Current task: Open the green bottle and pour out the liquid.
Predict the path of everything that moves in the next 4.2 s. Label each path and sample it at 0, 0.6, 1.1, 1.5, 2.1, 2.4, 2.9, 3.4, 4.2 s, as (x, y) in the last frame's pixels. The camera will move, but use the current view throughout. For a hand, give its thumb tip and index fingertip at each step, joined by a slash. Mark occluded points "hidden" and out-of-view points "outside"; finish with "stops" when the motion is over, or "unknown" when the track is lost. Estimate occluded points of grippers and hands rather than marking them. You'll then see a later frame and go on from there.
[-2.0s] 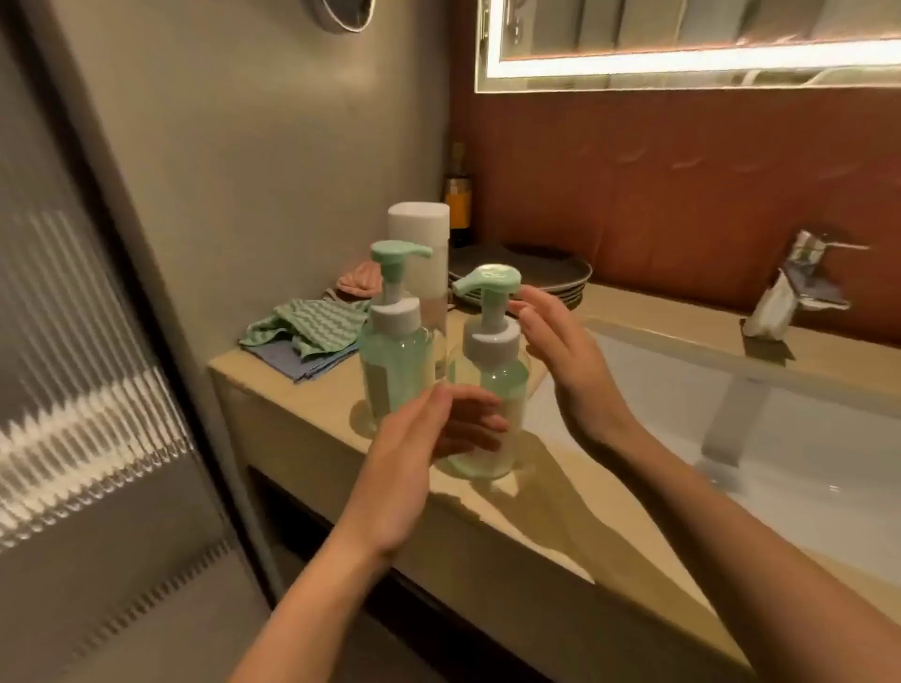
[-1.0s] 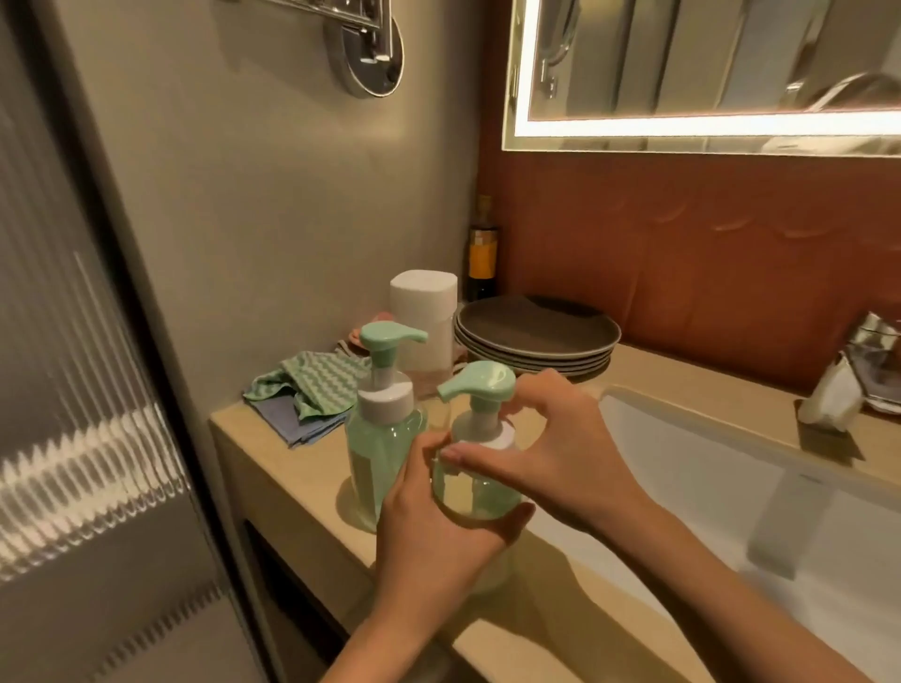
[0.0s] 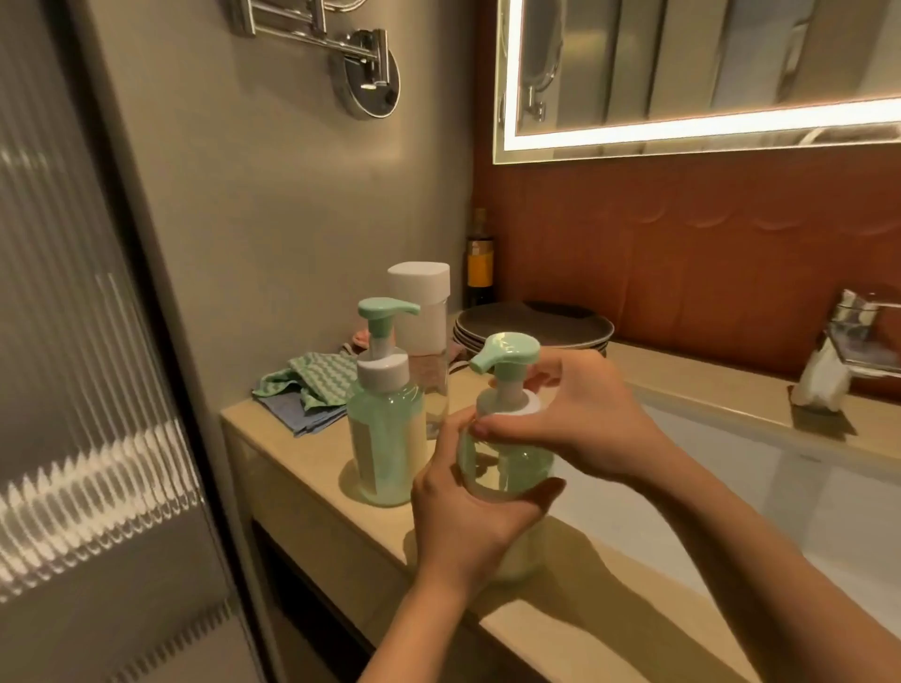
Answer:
green labeled bottle: (505, 500) (506, 506) (507, 506) (505, 506) (505, 506) (504, 502) (504, 481) (505, 471) (496, 472)
green and white pump head: (508, 384) (509, 391) (506, 389) (507, 391) (506, 386) (510, 385) (543, 320) (630, 261) (576, 385)
left hand: (561, 480)/(502, 412) (563, 491)/(496, 414) (561, 489)/(499, 414) (562, 487)/(500, 418) (561, 487)/(497, 410) (567, 495)/(498, 409) (569, 546)/(477, 425) (552, 521)/(474, 425) (542, 512)/(451, 415)
right hand: (465, 425)/(482, 391) (521, 442)/(524, 325) (504, 437)/(512, 351) (508, 447)/(485, 375) (447, 448)/(474, 384) (466, 440)/(489, 337) (497, 360)/(539, 234) (601, 272)/(642, 192) (554, 392)/(603, 361)

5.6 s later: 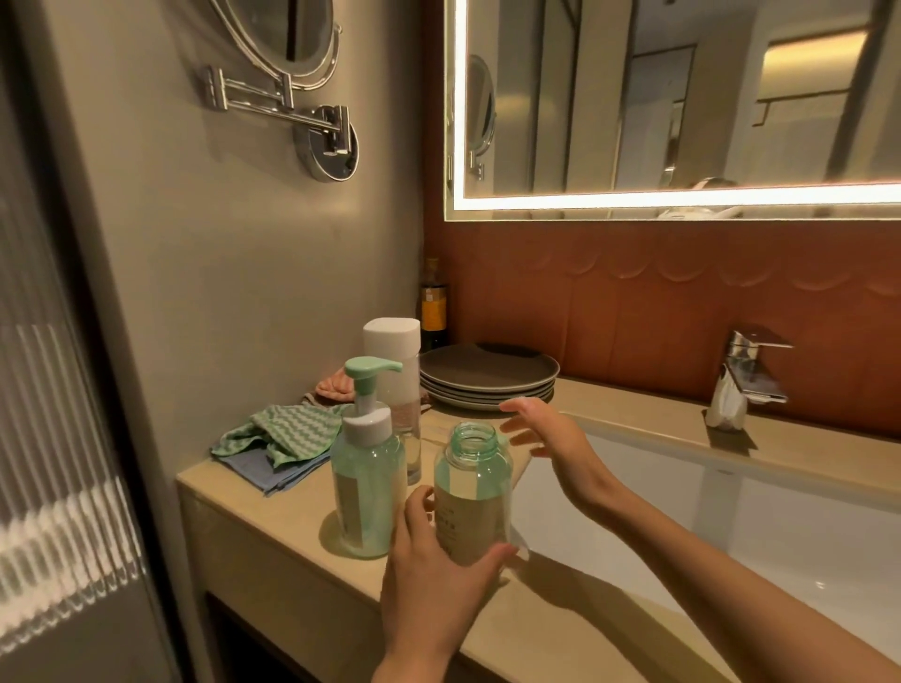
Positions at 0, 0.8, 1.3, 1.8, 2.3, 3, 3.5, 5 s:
green labeled bottle: (472, 503) (441, 482) (429, 480) (417, 477) stops
green labeled bottle: (369, 493) (360, 498) (399, 509) (497, 546) (500, 537) stops
green and white pump head: (366, 403) (348, 406) (388, 391) (499, 442) (507, 436) stops
left hand: (516, 539)/(424, 472) (403, 489)/(321, 432) (452, 506)/(361, 423) (559, 554)/(467, 460) (558, 562)/(475, 475) (556, 566)/(473, 486) (552, 560)/(462, 476) (555, 561)/(471, 481)
right hand: (515, 399)/(494, 405) (420, 446)/(448, 408) (416, 435)/(437, 403) (544, 410)/(513, 419) (460, 478)/(489, 424) (462, 484)/(489, 422) (450, 487)/(477, 426) (462, 495)/(491, 366)

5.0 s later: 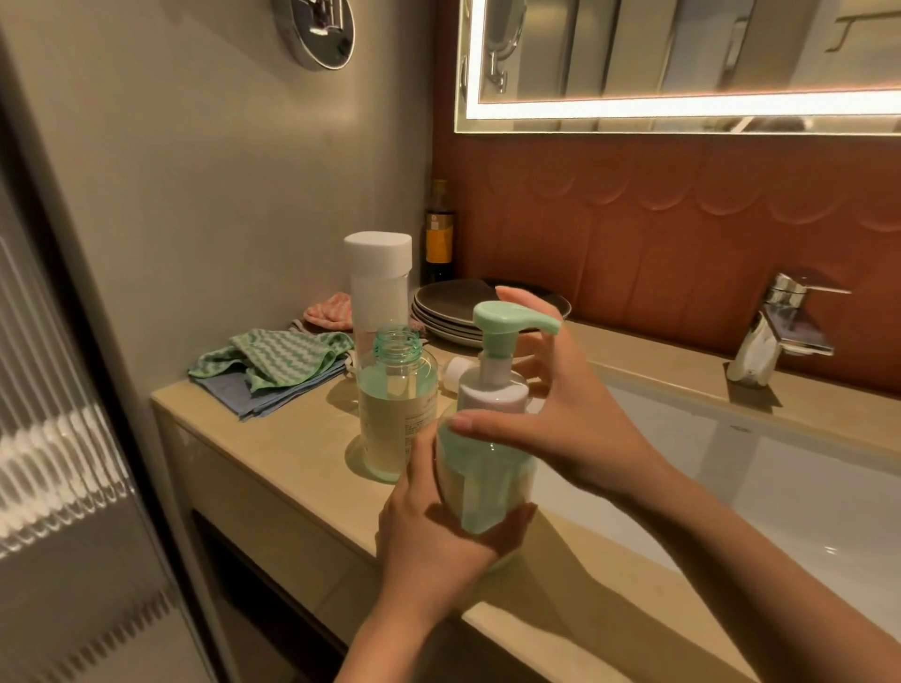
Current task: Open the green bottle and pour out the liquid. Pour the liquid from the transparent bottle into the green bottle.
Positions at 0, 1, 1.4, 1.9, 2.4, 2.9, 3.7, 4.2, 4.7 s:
green labeled bottle: (486, 484) (488, 472) (488, 471) (486, 471) (474, 460) (453, 440) (449, 441) (448, 449) (453, 457)
green and white pump head: (496, 366) (603, 302) (623, 298) (613, 317) (610, 320) (513, 347) (495, 363) (475, 360) (475, 360)
left hand: (542, 511)/(455, 418) (539, 513)/(449, 419) (537, 512)/(449, 417) (539, 517)/(455, 417) (533, 510)/(446, 403) (532, 510)/(437, 406) stops
right hand: (435, 431)/(486, 284) (602, 287)/(610, 267) (630, 269)/(636, 273) (610, 301)/(619, 297) (608, 301)/(637, 304) (518, 335)/(528, 346) (529, 353)/(528, 349) (533, 316)/(517, 320) (448, 266)/(443, 259)

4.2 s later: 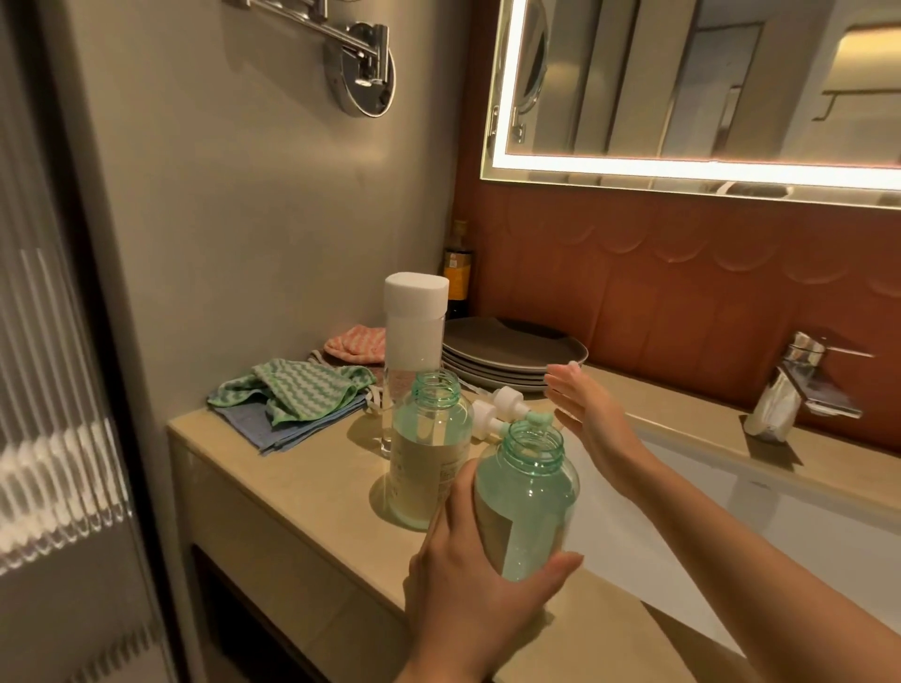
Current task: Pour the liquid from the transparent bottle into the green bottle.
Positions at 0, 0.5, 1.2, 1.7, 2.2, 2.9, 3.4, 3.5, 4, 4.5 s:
green labeled bottle: (524, 513) (527, 521) (515, 540) stops
tall transparent bottle: (412, 359) (412, 359) (398, 367) (338, 400) (305, 511) (559, 656) (540, 649) (544, 658) (550, 658) (554, 660)
white square cap: (417, 294) (417, 294) (395, 299) (342, 302) (309, 320) (606, 512) (610, 501) (629, 527) (608, 517) (602, 507)
left hand: (587, 561)/(470, 447) (595, 571)/(469, 448) (545, 591)/(394, 463) (457, 472)/(343, 409) (442, 468)/(283, 379) outside/(581, 614) outside/(556, 604) outside/(569, 603) outside/(566, 537) outside/(568, 596)
right hand: (565, 363)/(544, 364) (499, 315)/(489, 307) (358, 322)/(403, 277) (296, 337)/(334, 274) (174, 352)/(310, 285) (533, 549)/(476, 450) (611, 593)/(471, 440) (624, 599)/(453, 412) (524, 485)/(529, 450) (505, 522)/(523, 463)

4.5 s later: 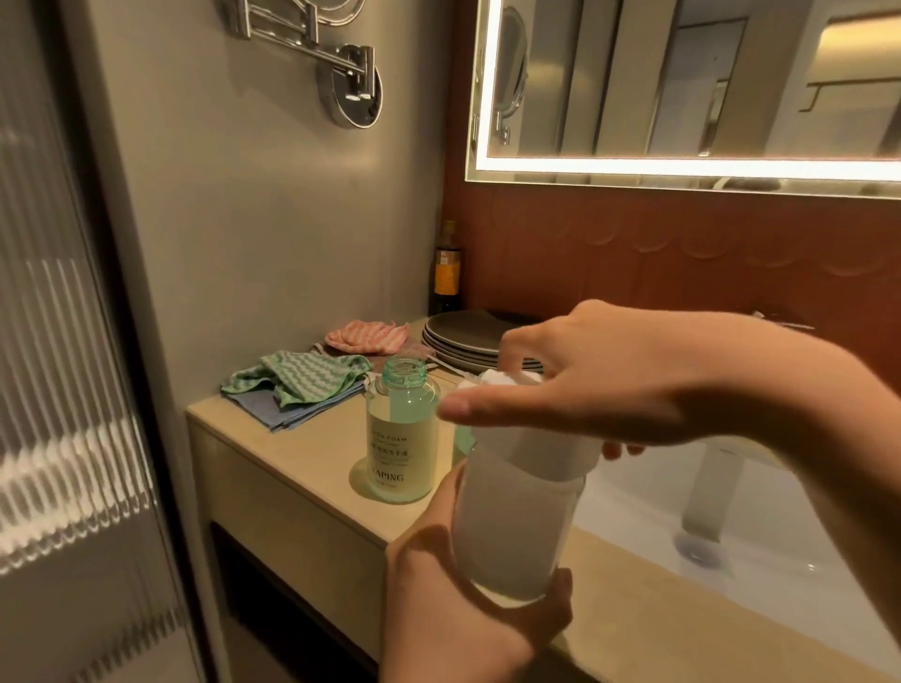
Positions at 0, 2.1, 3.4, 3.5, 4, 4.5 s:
green labeled bottle: (465, 441) (465, 441) (510, 457) stops
tall transparent bottle: (510, 560) (640, 346) (562, 364) (560, 368) stops
white square cap: (535, 430) (622, 582) stops
left hand: (574, 578)/(510, 496) (788, 339)/(607, 202) (573, 507)/(485, 415) stops
right hand: (442, 413)/(479, 404) (593, 372)/(624, 266) (552, 415)/(547, 326) (552, 418)/(545, 333) (551, 413)/(535, 326) (556, 410)/(539, 324)

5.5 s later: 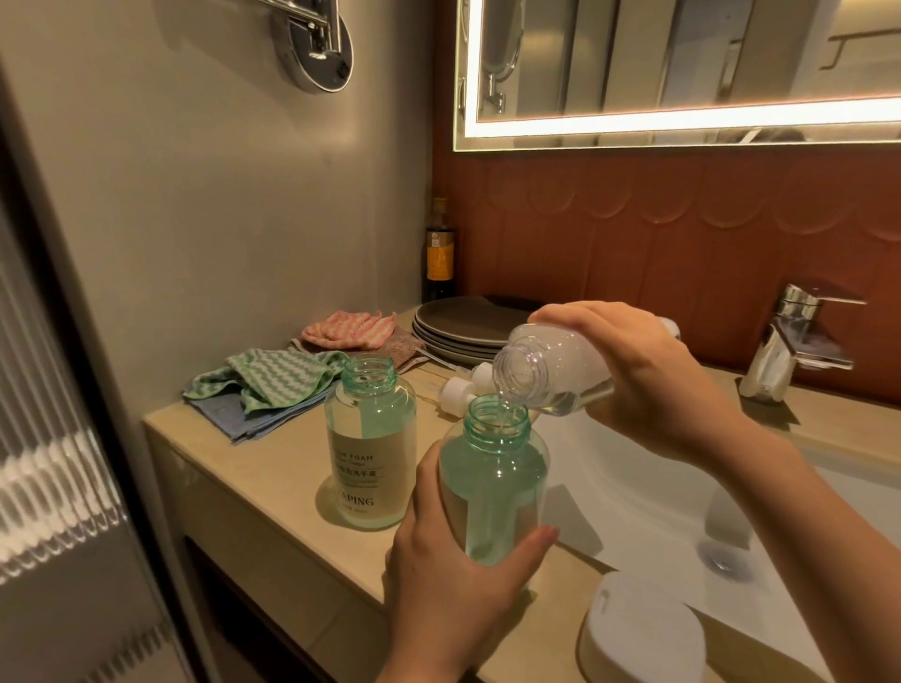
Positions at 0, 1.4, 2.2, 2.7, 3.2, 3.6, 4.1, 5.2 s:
left hand: (570, 546)/(457, 430) (572, 547)/(459, 431) (570, 546)/(458, 428) (516, 518)/(465, 424) (453, 494)/(448, 434) (453, 491)/(449, 434) (446, 487)/(453, 427) (441, 483)/(453, 426)
right hand: (559, 407)/(526, 312) (563, 404)/(529, 312) (564, 400)/(529, 310) (566, 397)/(530, 308) (567, 394)/(531, 309) stops

